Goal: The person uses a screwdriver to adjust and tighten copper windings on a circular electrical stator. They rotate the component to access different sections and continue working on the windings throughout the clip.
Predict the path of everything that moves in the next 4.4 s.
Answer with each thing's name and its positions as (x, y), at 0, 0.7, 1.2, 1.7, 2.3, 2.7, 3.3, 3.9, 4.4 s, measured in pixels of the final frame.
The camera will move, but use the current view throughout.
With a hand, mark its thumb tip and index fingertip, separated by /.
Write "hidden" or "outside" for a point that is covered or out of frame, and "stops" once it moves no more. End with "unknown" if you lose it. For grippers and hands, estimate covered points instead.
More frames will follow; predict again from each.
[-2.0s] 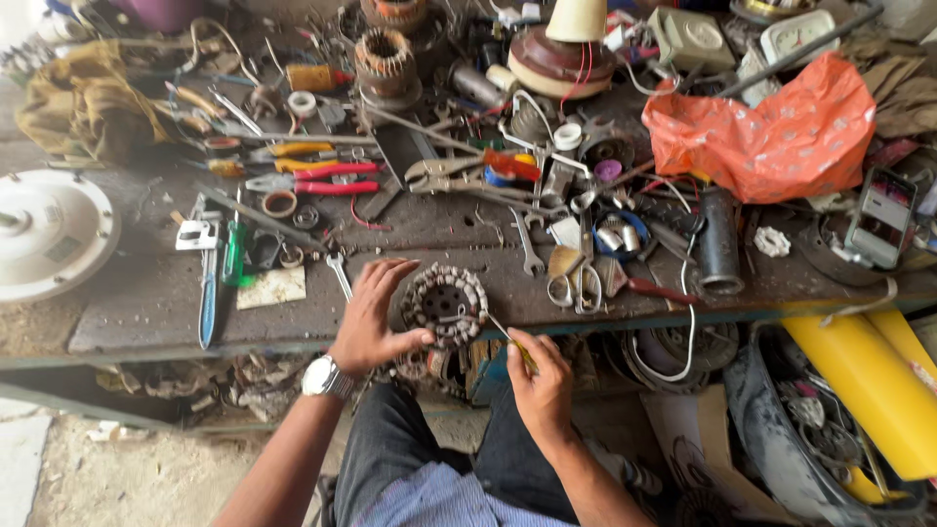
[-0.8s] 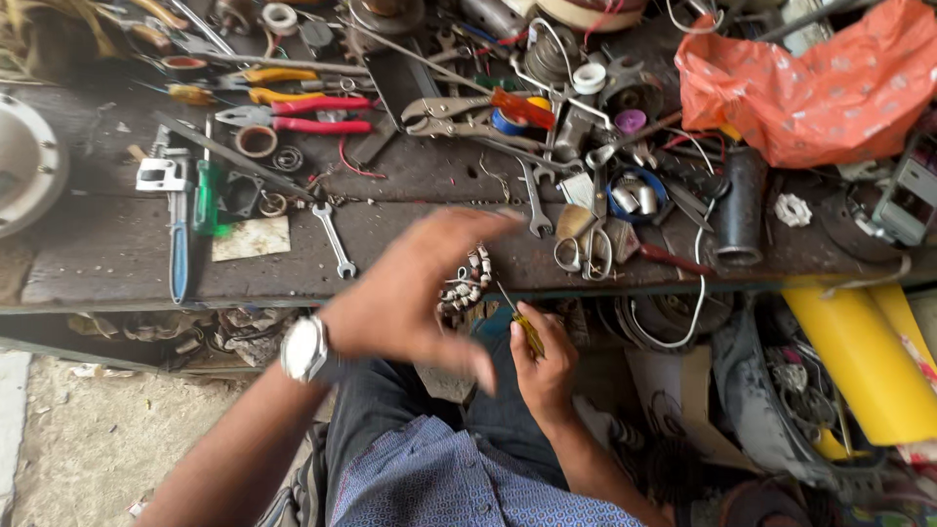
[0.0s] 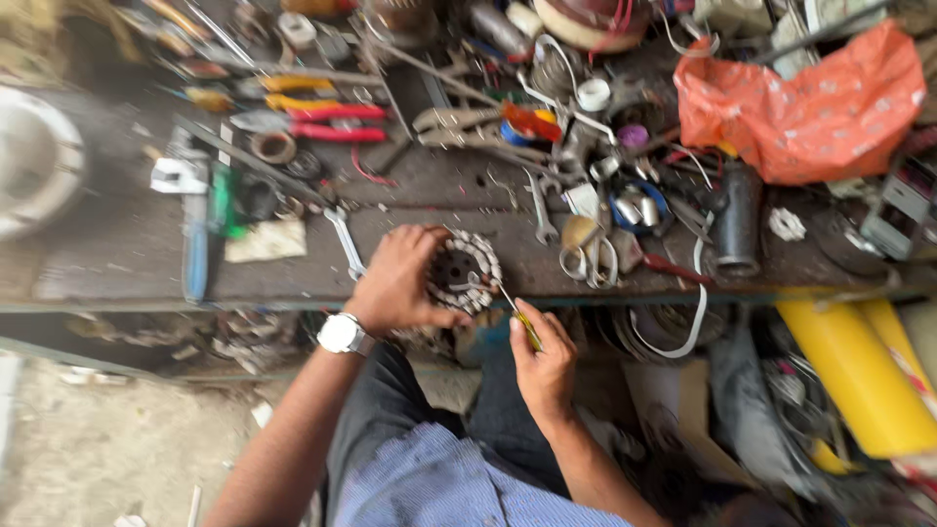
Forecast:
small yellow-handled screwdriver: (521, 318) (549, 231) (546, 227) (545, 228) (545, 227) (535, 224) (516, 321) (512, 321) (518, 316)
left hand: (468, 323)/(446, 231) (499, 288)/(493, 263) (507, 292)/(506, 284) (497, 280)/(495, 261) (507, 296)/(504, 281) (398, 219)/(403, 235) (443, 330)/(422, 230) stops
right hand: (519, 320)/(522, 300) (546, 235)/(549, 220) (542, 226)/(545, 214) (541, 226)/(544, 214) (544, 228)/(547, 215) (533, 221)/(536, 209) (512, 322)/(517, 306) (505, 320)/(511, 304) (512, 319)/(518, 303)

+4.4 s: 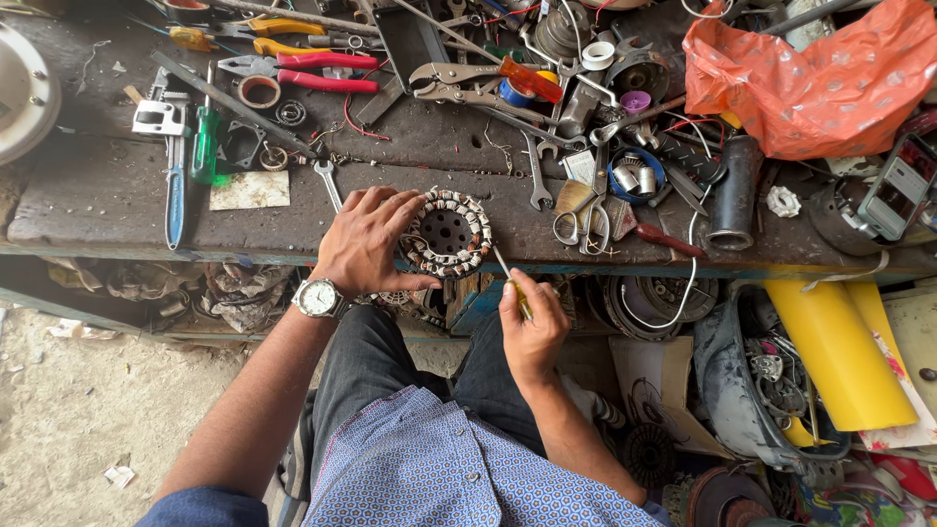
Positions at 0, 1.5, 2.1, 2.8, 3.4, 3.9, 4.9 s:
small yellow-handled screwdriver: (514, 284) (512, 284) (522, 275) (530, 177) (539, 184) (538, 183) (529, 179)
left hand: (441, 292)/(421, 192) (440, 292)/(419, 194) (440, 290)/(420, 195) (486, 248)/(490, 244) (484, 249)/(482, 239) (460, 272)/(445, 265) (452, 291)/(432, 183)
right hand: (509, 287)/(515, 271) (508, 285)/(513, 271) (516, 276)/(523, 262) (531, 183)/(536, 166) (533, 183)/(537, 172) (533, 181)/(537, 169) (527, 188)/(533, 169)

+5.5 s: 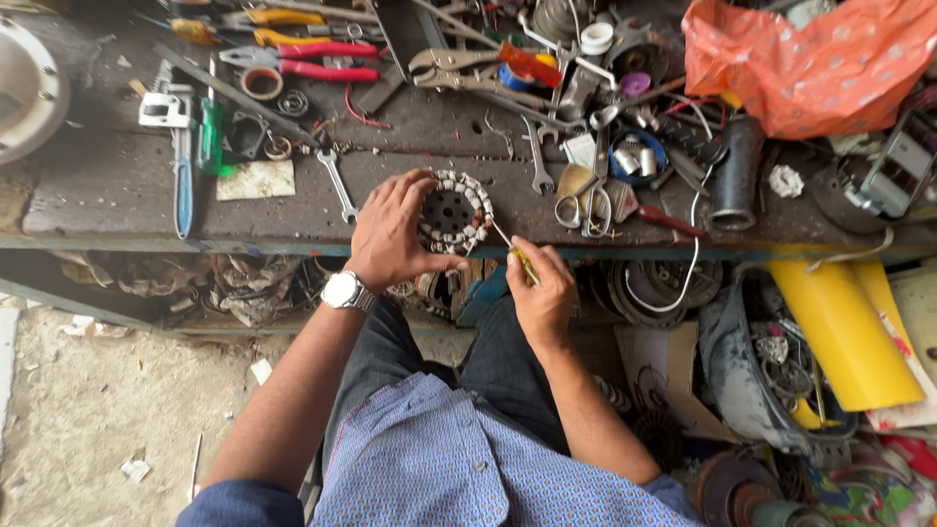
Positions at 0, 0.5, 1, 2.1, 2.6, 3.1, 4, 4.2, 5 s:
small yellow-handled screwdriver: (515, 252) (520, 249) (522, 247) (526, 242) (522, 244) (538, 232) (546, 153) stops
left hand: (465, 268)/(432, 180) (460, 268)/(425, 169) (459, 263)/(433, 178) (460, 262)/(434, 190) (461, 265)/(436, 191) (459, 266)/(434, 184) (484, 215)/(482, 202) (484, 228)/(484, 209) (470, 202)/(472, 181)
right hand: (513, 256)/(517, 238) (515, 253)/(518, 231) (516, 251)/(521, 233) (519, 242)/(524, 224) (523, 243)/(526, 224) (532, 236)/(538, 219) (542, 160)/(549, 140) stops

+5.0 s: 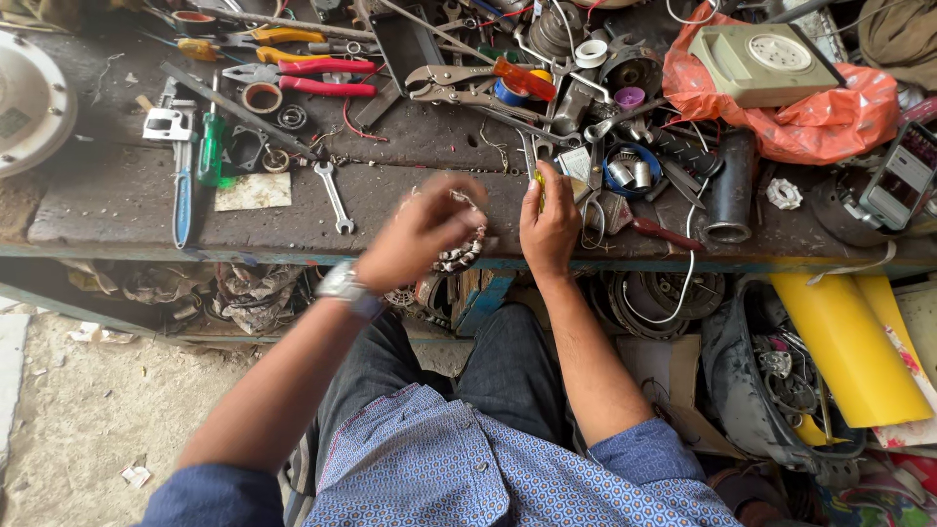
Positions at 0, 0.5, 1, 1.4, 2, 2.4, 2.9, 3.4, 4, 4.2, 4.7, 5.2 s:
circular stator with copper windings: (444, 230) (433, 230) (444, 235) (440, 219) (449, 218) (460, 218) (456, 224) (458, 220) (452, 218) stops
small yellow-handled screwdriver: (537, 176) (522, 185) (512, 265) (507, 263) (519, 260) (525, 260) (521, 265) (524, 266) (521, 258) stops
left hand: (464, 219)/(467, 199) (405, 221)/(377, 174) (446, 277)/(419, 192) (445, 272)/(412, 166) (454, 264)/(430, 178) (462, 257)/(443, 185) (459, 259)/(439, 192) (458, 257)/(437, 184) stops
right hand: (536, 180)/(541, 161) (519, 186)/(521, 171) (502, 262)/(506, 248) (504, 270)/(510, 254) (515, 259)/(519, 246) (523, 262)/(527, 249) (515, 265)/(521, 251) (518, 267)/(524, 252) (515, 263)/(523, 246) stops

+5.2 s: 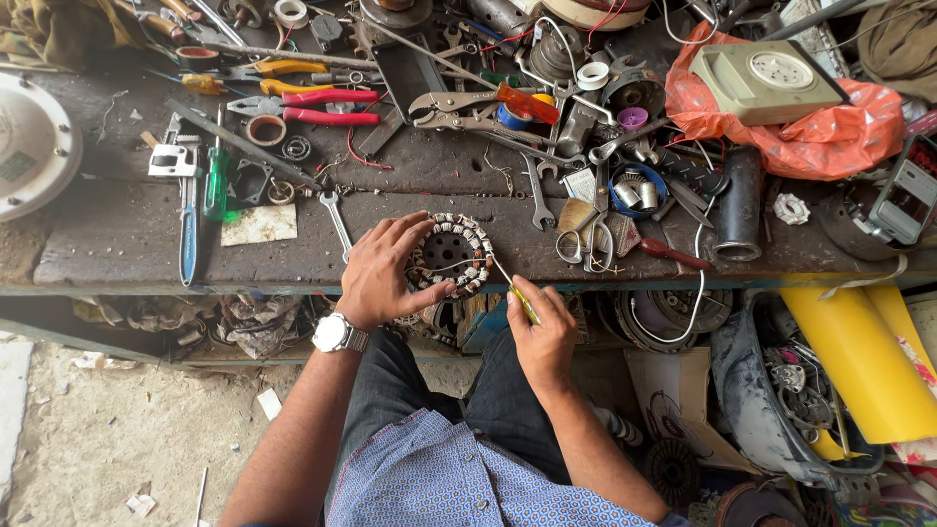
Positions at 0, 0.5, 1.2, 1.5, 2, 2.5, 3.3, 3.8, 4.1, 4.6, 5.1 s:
small yellow-handled screwdriver: (517, 291) (518, 292) (518, 295) (522, 291) (513, 267) (520, 205) (523, 201) stops
left hand: (454, 288)/(429, 221) (450, 289)/(427, 220) (454, 291)/(429, 225) (455, 290)/(429, 225) (461, 305)/(426, 217) (456, 310)/(426, 211) (486, 262)/(490, 252) (483, 238)/(483, 224) (489, 253)/(490, 244) (491, 273)/(482, 258) (409, 261)/(416, 261)
right hand: (512, 295)/(518, 276) (512, 293)/(519, 275) (513, 296)/(517, 277) (516, 292)/(521, 275) (514, 270)/(519, 254) (519, 205)/(522, 192) (520, 199)/(523, 191) stops

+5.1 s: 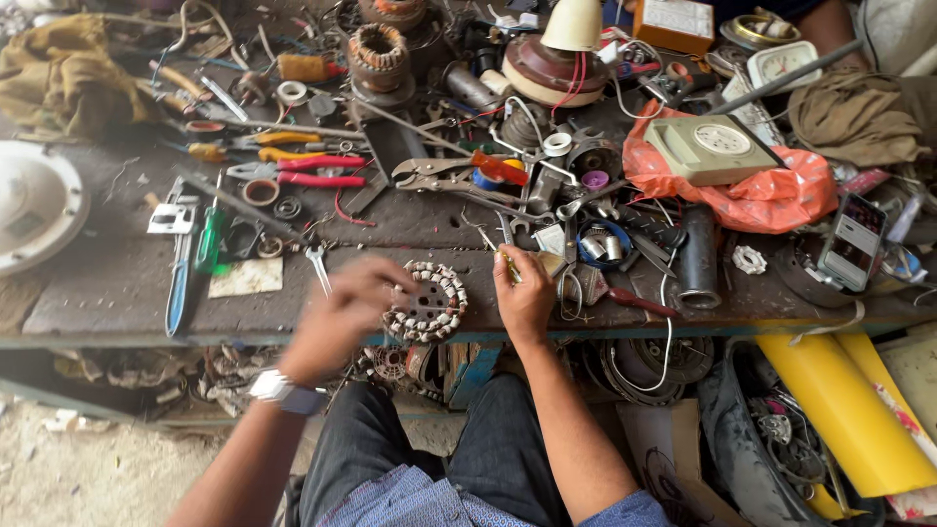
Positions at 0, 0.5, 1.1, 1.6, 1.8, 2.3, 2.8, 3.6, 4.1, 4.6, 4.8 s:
small yellow-handled screwdriver: (504, 256) (509, 252) (501, 333) (493, 329) (490, 327) (488, 328) (491, 326) (497, 316) (490, 319) (485, 316) (483, 312)
left hand: (390, 307)/(396, 308) (366, 268)/(346, 262) (365, 264)/(345, 268) (366, 255)/(344, 264) stops
right hand: (500, 256)/(503, 247) (504, 259)/(518, 240) (496, 339)/(504, 319) (491, 331)/(497, 319) (487, 331)/(493, 318) (486, 334)/(491, 320) (489, 331)/(494, 318) (492, 322)/(498, 311) (486, 324)/(494, 309) (482, 320)/(490, 306) (482, 317)/(490, 303)

